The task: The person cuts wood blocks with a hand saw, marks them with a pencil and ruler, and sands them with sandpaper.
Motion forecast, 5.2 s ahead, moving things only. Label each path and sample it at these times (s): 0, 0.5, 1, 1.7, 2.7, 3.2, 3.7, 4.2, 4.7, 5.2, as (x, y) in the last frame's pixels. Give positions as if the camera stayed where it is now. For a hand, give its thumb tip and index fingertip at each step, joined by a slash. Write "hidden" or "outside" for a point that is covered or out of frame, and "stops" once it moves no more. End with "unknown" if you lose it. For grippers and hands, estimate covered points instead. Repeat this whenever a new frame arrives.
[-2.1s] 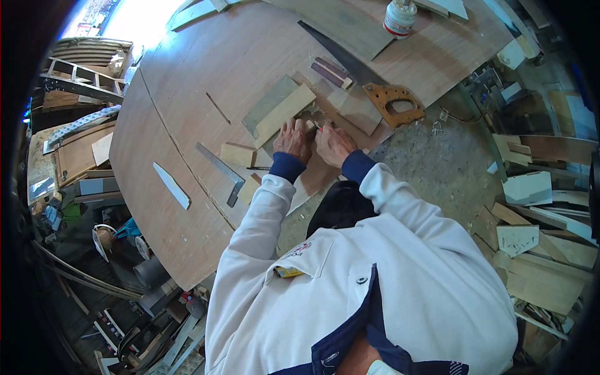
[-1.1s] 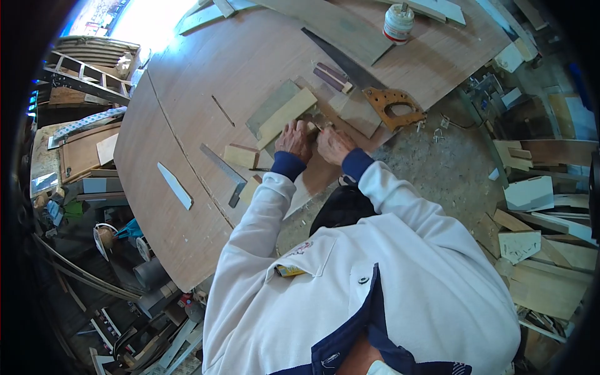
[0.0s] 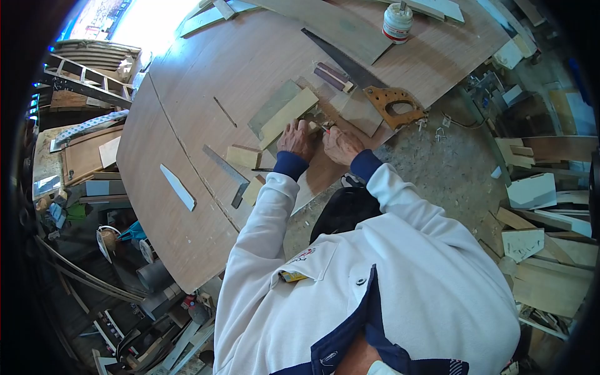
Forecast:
small wooden block: (313, 128) (296, 134) (268, 176) (270, 185) (269, 191) stops
red utility knife: (327, 131) (338, 130) (309, 146) (282, 175) (219, 184) (219, 190) stops
hand saw with wooden handle: (363, 77) (363, 77) (363, 77) (363, 77) (364, 74) (372, 67) stops
square plywood board: (362, 112) (362, 112) (362, 112) (362, 112) (362, 112) (362, 112) (369, 107) (372, 107) (352, 104) (325, 120)
left hand: (315, 135)/(306, 125) (302, 142)/(291, 134) (276, 173)/(255, 175) (274, 182)/(255, 178) (226, 192)/(221, 196) (232, 180)/(219, 178) (371, 134)/(352, 107) (367, 117)/(350, 99) (343, 101)/(344, 103) (309, 123)/(309, 122)
right hand: (325, 135)/(333, 139) (332, 132)/(340, 134) (298, 143)/(303, 140) (265, 166)/(273, 162) (387, 125)/(395, 113) (403, 110)/(405, 99) (402, 112)/(407, 95) (402, 116)/(406, 95) (356, 97)/(361, 79) (333, 92)/(339, 98)

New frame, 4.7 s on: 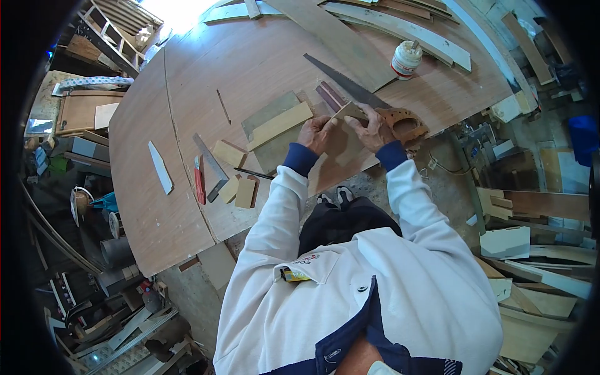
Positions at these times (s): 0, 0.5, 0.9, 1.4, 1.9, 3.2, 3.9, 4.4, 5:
red utility knife: (200, 181) (200, 181) (200, 181) (200, 181) (197, 177) (337, 131) (324, 136) (318, 148) (315, 159)
square plywood board: (344, 127) (313, 137) (318, 113) (288, 134) (282, 131) (285, 134) (279, 137) (289, 143) (297, 154)
left hand: (336, 122)/(337, 124) (299, 136)/(299, 135) (277, 138)/(277, 130) (271, 130)/(264, 115) (201, 183)/(194, 182) (300, 153)/(276, 122) (265, 139)/(265, 129) (284, 148)/(284, 138) (292, 162)/(292, 158)
right hand: (349, 120)/(358, 105) (329, 111)/(333, 118) (338, 107)/(337, 103) (302, 152)/(301, 145) (290, 146)/(289, 146) (331, 126)/(326, 135) (316, 131)/(319, 136) (319, 147)/(319, 165) (319, 156)/(322, 172)

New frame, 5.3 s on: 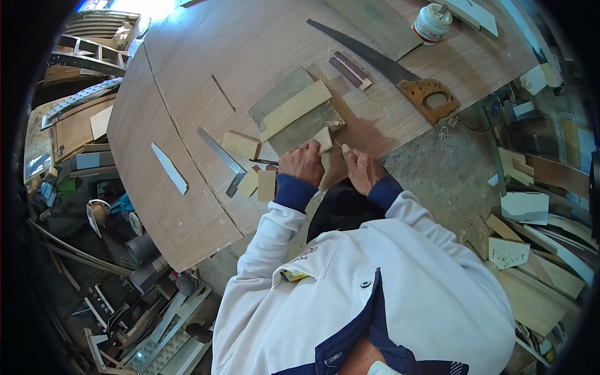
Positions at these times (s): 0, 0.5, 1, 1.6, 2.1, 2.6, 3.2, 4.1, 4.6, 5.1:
red utility knife: (340, 146) (335, 140) (332, 139) (331, 136) (337, 137) (329, 144) (322, 147) (318, 146) (320, 148) (323, 145)
square plywood board: (320, 143) (319, 141) (320, 142) (318, 142) (307, 128) (306, 126) (305, 125) (309, 129) (311, 127) (310, 125)
left hand: (316, 153)/(314, 151) (314, 150)/(313, 147) (313, 153)/(313, 151) (311, 151)/(312, 146) (306, 135)/(294, 131) (304, 134)/(297, 125) (309, 132)/(296, 121) (307, 135)/(301, 124) (312, 135)/(302, 120) (313, 131)/(299, 117)
right hand: (345, 149)/(349, 157) (343, 145)/(343, 152) (340, 142)/(347, 157) (336, 137)/(344, 148) (342, 139)/(349, 142) (333, 143)/(345, 142) (329, 144)/(346, 139) (331, 143)/(346, 143) (331, 142)/(345, 143) (330, 137)/(343, 139)

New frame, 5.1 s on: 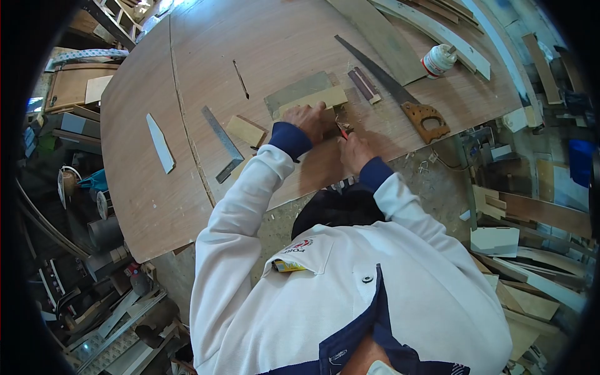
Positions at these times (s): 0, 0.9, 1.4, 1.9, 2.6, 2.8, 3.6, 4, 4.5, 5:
red utility knife: (343, 133) (355, 138) (365, 150) (353, 154) (354, 152) (353, 152) (352, 150) (351, 149) (361, 161) (366, 127)
square plywood board: (326, 119) (330, 146) (324, 152) (327, 149) (327, 146) (328, 144) (329, 145) (330, 144) (337, 152) (327, 132)
left hand: (329, 125)/(318, 111) (329, 151)/(327, 142) (334, 161)/(332, 139) (330, 154)/(328, 140) (330, 154)/(325, 141) (327, 150)/(326, 142) (328, 150)/(327, 140) (327, 150)/(325, 146) (332, 158)/(330, 151) (337, 150)/(332, 124)
right hand: (338, 138)/(348, 143) (354, 140)/(354, 150) (365, 151)/(363, 158) (356, 154)/(355, 162) (356, 151)/(354, 160) (357, 153)/(354, 162) (354, 150)/(354, 162) (354, 151)/(355, 160) (363, 161)/(368, 171) (348, 140)/(348, 137)

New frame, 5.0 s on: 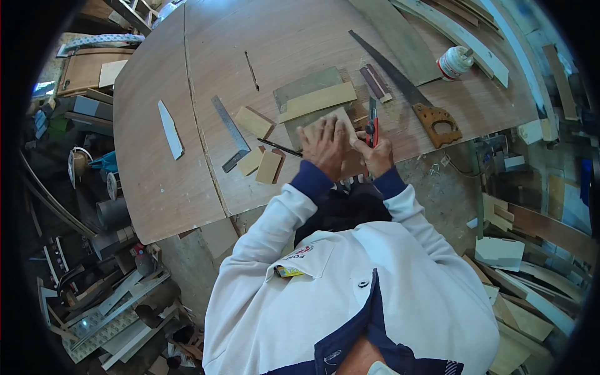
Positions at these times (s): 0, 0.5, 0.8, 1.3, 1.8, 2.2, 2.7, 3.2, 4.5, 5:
red utility knife: (373, 127) (362, 129) (354, 130) (352, 134) (356, 138) (355, 138) (356, 137) (354, 134) (370, 137) (352, 128)
square plywood board: (333, 129) (327, 124) (332, 123) (332, 126) (334, 128) (334, 129) (336, 127) (336, 129) (324, 116) (327, 120)
left hand: (342, 149)/(338, 121) (328, 125)/(321, 116) (331, 126)/(325, 119) (331, 128)/(325, 123) (335, 131)/(328, 126) (335, 131)/(328, 126) (327, 133)/(328, 127) (334, 134)/(328, 129) (326, 112)/(317, 100) (331, 123)/(326, 117)
right hand: (353, 139)/(354, 136) (367, 129)/(364, 132) (360, 136)/(357, 134) (358, 138)/(355, 145) (362, 139)/(358, 153) (359, 146)/(360, 141) (363, 141)/(359, 150) (359, 136)/(359, 151) (378, 133)/(368, 158) (358, 138)/(356, 133)

